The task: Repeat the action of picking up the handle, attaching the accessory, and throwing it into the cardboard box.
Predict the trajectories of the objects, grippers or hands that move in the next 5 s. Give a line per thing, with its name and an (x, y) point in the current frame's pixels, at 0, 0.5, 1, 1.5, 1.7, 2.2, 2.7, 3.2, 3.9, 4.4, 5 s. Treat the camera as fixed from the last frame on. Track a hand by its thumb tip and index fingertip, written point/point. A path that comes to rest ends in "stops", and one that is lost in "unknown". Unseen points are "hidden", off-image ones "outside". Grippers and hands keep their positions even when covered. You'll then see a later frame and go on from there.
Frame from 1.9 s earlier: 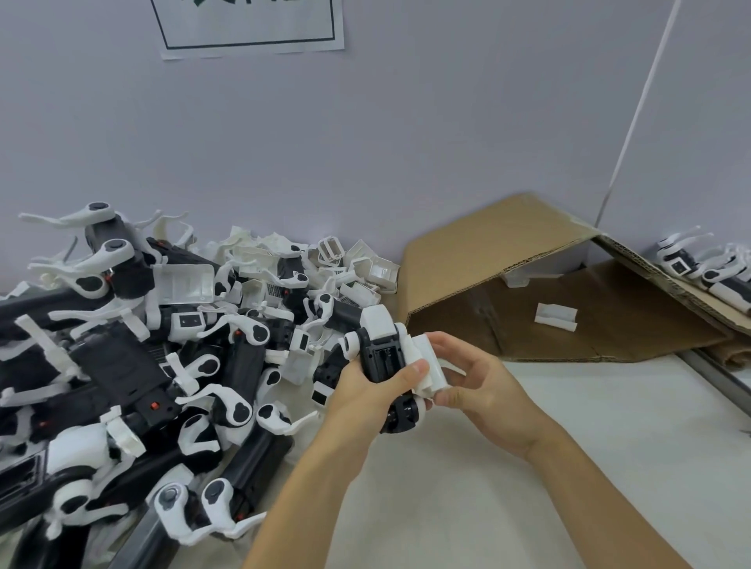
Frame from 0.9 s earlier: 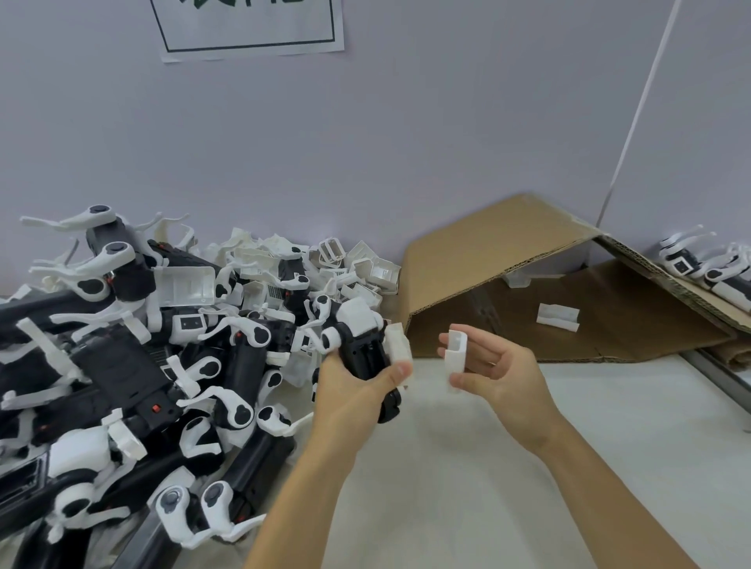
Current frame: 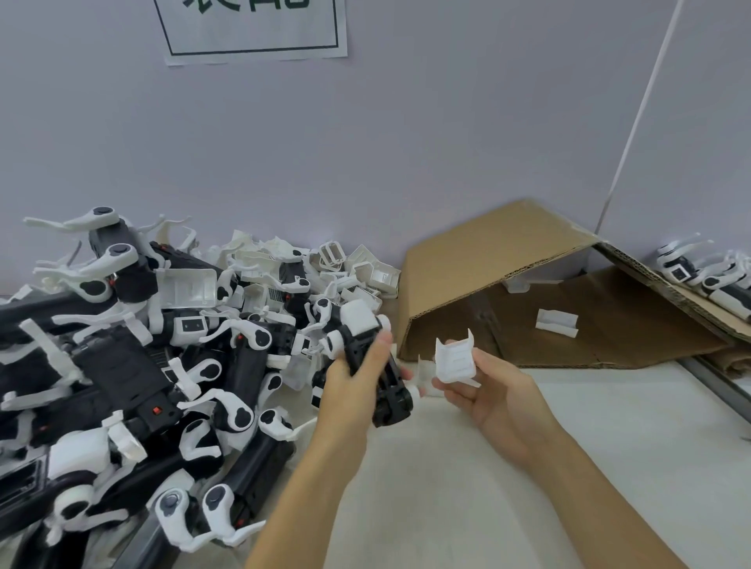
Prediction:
black and white robot dog toy: (375, 363) (389, 357) (398, 355) (405, 364) (411, 367) (408, 368) (410, 368) (413, 362) (406, 358) (417, 362) (425, 337)
white plastic grille cover: (455, 360) (454, 347) (410, 365) (410, 376) (415, 380) (408, 381) (408, 380) (413, 366) (406, 357) (416, 368) (428, 342)
left hand: (391, 333)/(392, 349) (366, 344)/(391, 338) (382, 344)/(409, 340) (409, 354)/(417, 343) (413, 357)/(422, 347) (395, 346)/(415, 351) (396, 343)/(423, 350) (400, 348)/(420, 344) (399, 363)/(409, 343) (411, 372)/(416, 338) (394, 341)/(421, 333)
right hand: (472, 354)/(445, 346) (451, 351)/(460, 327) (395, 370)/(415, 333) (418, 352)/(403, 349) (419, 356)/(396, 349) (420, 355)/(400, 350) (419, 352)/(394, 353) (425, 349)/(395, 349) (409, 368)/(398, 346) (426, 352)/(408, 349) (402, 368)/(414, 327)

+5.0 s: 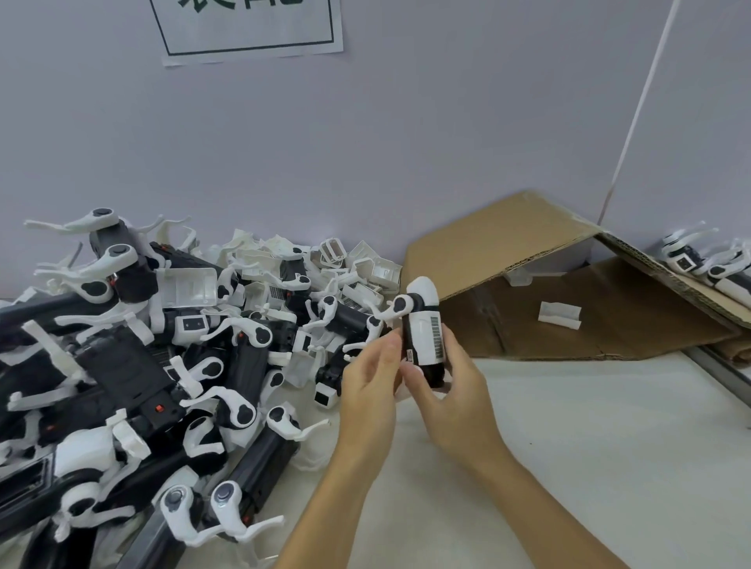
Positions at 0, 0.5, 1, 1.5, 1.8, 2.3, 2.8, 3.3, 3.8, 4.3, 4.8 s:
black and white robot dog toy: (425, 332) (412, 353) (429, 264) (608, 213) hidden hidden hidden hidden hidden hidden hidden
white plastic grille cover: (428, 337) (425, 343) (513, 279) (602, 215) hidden hidden hidden hidden hidden hidden hidden
black and white robot dog toy: (350, 321) (350, 321) (350, 321) (350, 321) (350, 321) (348, 324) (375, 314) (358, 320) (369, 331) (375, 332) (411, 351)
left hand: (395, 337)/(421, 328) (390, 327)/(372, 305) (352, 325)/(330, 297) (361, 341)/(370, 323) (368, 348)/(386, 348) (360, 358)/(380, 352) (373, 324)/(387, 340) (371, 339)/(371, 332) (388, 342)/(391, 330) (392, 357)/(395, 333) (404, 381)/(426, 356)
right hand: (403, 363)/(415, 322) (426, 362)/(403, 337) (445, 271)/(428, 284) (463, 249)/(444, 250) (411, 358)/(398, 339) (377, 347)/(366, 335) (404, 350)/(406, 329) (369, 375)/(405, 316) (366, 387)/(388, 350) (388, 376)/(404, 317) (393, 345)/(421, 315)

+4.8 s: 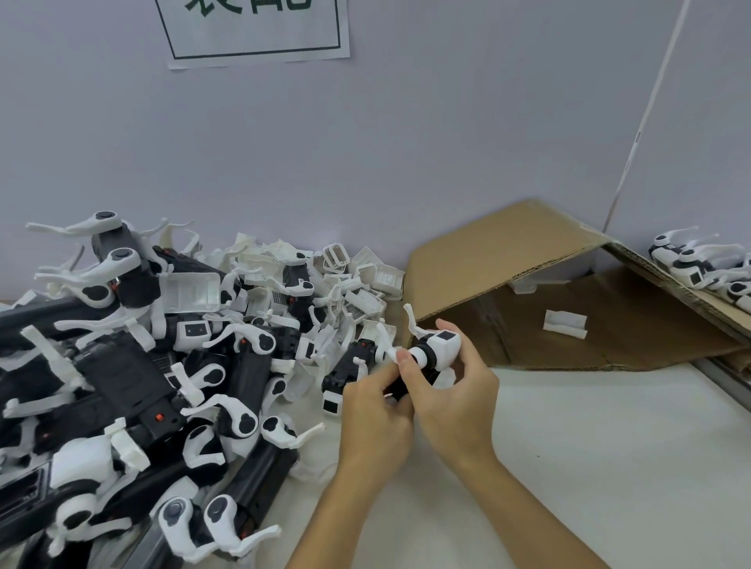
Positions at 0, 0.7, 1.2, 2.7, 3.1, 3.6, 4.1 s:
black and white robot dog toy: (421, 363) (421, 361) (371, 337) (369, 349) stops
left hand: (409, 391)/(431, 365) (405, 390)/(432, 368) (364, 343)/(380, 329) (354, 344)/(371, 324) stops
right hand: (399, 354)/(427, 324) (394, 357)/(421, 332) (413, 359)/(391, 354) (389, 391)/(380, 360) (384, 384)/(383, 360) (391, 396)/(384, 361) (388, 391)/(384, 361)

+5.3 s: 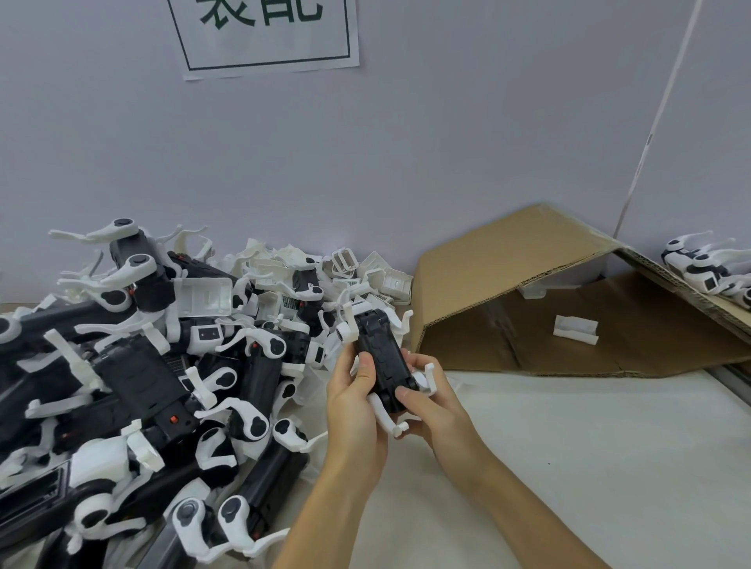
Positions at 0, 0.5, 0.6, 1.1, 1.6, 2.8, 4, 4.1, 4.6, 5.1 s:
white plastic grille cover: hidden hidden hidden hidden (439, 389) (410, 367) (405, 367) (405, 367) (413, 365) (413, 364)
black and white robot dog toy: (384, 358) (384, 359) (387, 358) (373, 354) (372, 343) (406, 359) (405, 358) (405, 356) (412, 352) (413, 358)
left hand: (366, 354)/(383, 332) (366, 355)/(383, 335) (369, 353)/(386, 334) (392, 343)/(393, 341) (373, 335)/(386, 335) (392, 347)/(409, 345) (397, 349)/(415, 337) (398, 350)/(413, 335) (413, 366)/(420, 338) (407, 361)/(424, 344)
right hand: (395, 392)/(390, 364) (400, 401)/(390, 367) (401, 399)/(392, 366) (444, 378)/(426, 349) (426, 392)/(432, 368) (406, 348)/(414, 328) (405, 347)/(392, 334) (408, 350)/(394, 332) (422, 337)/(396, 332) (425, 340)/(402, 340)

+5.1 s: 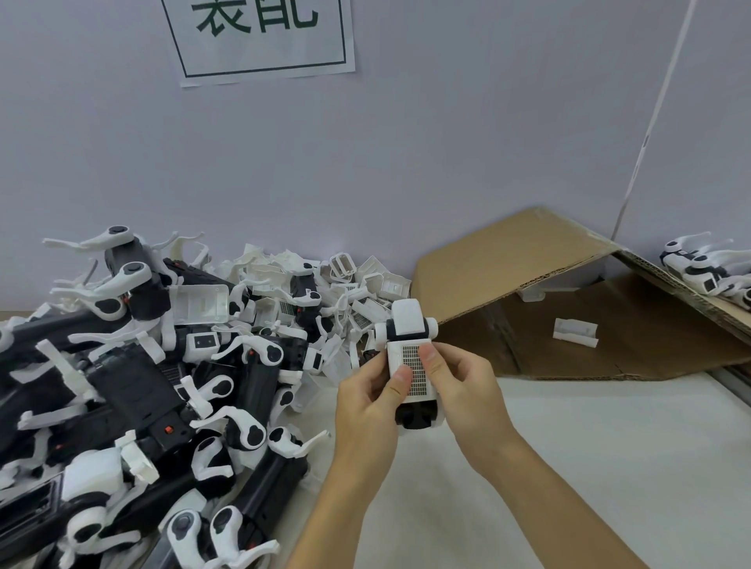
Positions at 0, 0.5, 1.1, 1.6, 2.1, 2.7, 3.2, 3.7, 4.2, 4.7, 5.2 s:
white plastic grille cover: (412, 370) (407, 375) (382, 355) (395, 311) (538, 207) hidden hidden hidden hidden (670, 256) (670, 256)
black and white robot dog toy: (412, 364) (407, 368) (378, 348) (386, 318) (551, 201) (394, 276) (367, 303) (368, 296) (428, 244) (683, 262) (683, 262)
left hand: (406, 367)/(423, 349) (397, 363)/(421, 352) (372, 342)/(387, 333) (347, 341)/(338, 315) (339, 369)/(345, 344) (349, 370)/(366, 358) (355, 376)/(374, 362) (357, 377)/(377, 361) (354, 379)/(374, 364) (356, 377)/(375, 364) (383, 385)/(400, 378)
right hand: (424, 346)/(400, 345) (413, 350)/(400, 346) (396, 341)/(393, 331) (390, 331)/(391, 355) (479, 214)/(442, 246) (413, 355)/(392, 350) (381, 322)/(374, 303) (375, 291)/(371, 284) (440, 240)/(443, 236) (399, 336)/(389, 326) (376, 380)/(369, 390)

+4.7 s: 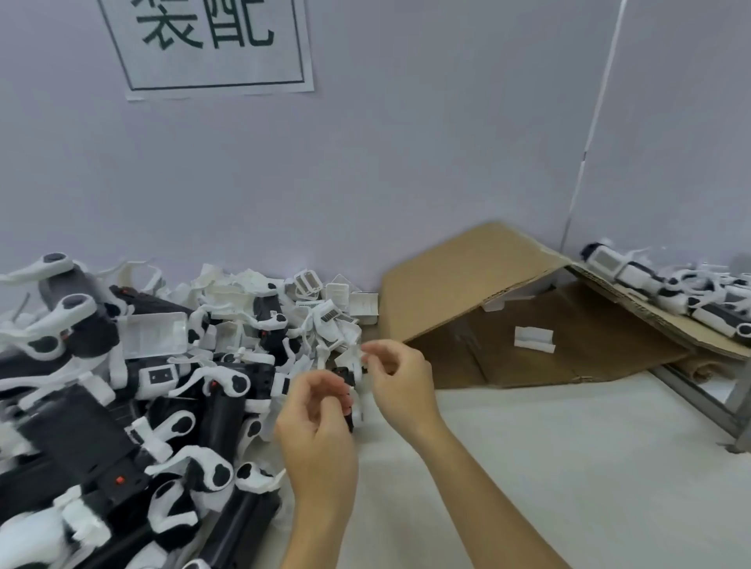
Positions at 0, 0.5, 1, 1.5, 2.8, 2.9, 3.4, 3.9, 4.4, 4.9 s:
black and white robot dog toy: (347, 395) (359, 388) (371, 379) (337, 373) (397, 389) (404, 389) (405, 389) (335, 386) (354, 381) (347, 381)
left hand: (328, 402)/(348, 388) (356, 408)/(374, 400) (408, 390)/(387, 377) (336, 374)/(357, 371) (373, 417)/(394, 388) (378, 419)/(397, 394) (383, 414)/(396, 384) (343, 364)/(349, 372) (343, 381)/(351, 369) (351, 384)/(363, 368)
right hand: (370, 355)/(359, 345) (348, 402)/(342, 414) (387, 333)/(385, 349) (381, 387)/(373, 364) (368, 405)/(402, 349) (376, 394)/(404, 356) (376, 388)/(402, 357) (417, 382)/(398, 368) (412, 381)/(371, 391) (366, 424)/(348, 402)

